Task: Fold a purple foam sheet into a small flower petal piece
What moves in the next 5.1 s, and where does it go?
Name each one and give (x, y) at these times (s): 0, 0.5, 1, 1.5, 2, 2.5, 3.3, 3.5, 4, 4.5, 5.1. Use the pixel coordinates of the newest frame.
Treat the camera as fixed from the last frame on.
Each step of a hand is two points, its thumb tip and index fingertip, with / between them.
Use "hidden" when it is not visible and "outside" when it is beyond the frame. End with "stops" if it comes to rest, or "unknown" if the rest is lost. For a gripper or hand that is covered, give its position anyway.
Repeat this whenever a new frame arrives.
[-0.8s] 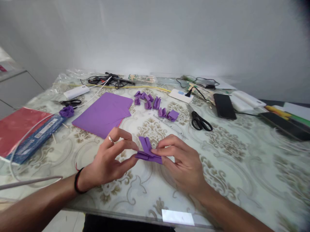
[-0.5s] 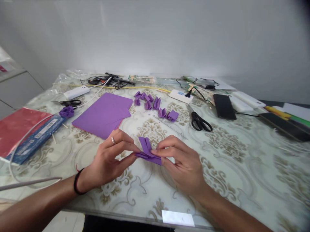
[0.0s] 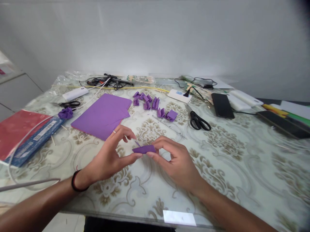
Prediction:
small folded purple foam piece: (144, 150) (141, 156) (141, 157) (142, 154) (143, 158) (140, 156) (140, 157) (138, 156) (138, 154) (144, 151) (146, 154)
left hand: (139, 153)/(137, 141) (142, 156)/(139, 161) (143, 158)/(138, 163) (140, 153)/(134, 161) (142, 161)/(138, 167) (140, 159)/(134, 164) (139, 161)/(142, 162) (139, 160)/(141, 161) (138, 155)/(139, 156) (130, 142)/(134, 150) (140, 153)/(141, 153)
right hand: (147, 151)/(151, 156) (145, 154)/(151, 161) (146, 158)/(155, 164) (149, 153)/(155, 159) (146, 163)/(152, 166) (150, 159)/(154, 162) (148, 161)/(152, 165) (151, 160)/(157, 164) (155, 154)/(155, 153) (149, 152)/(152, 157) (152, 150)/(146, 151)

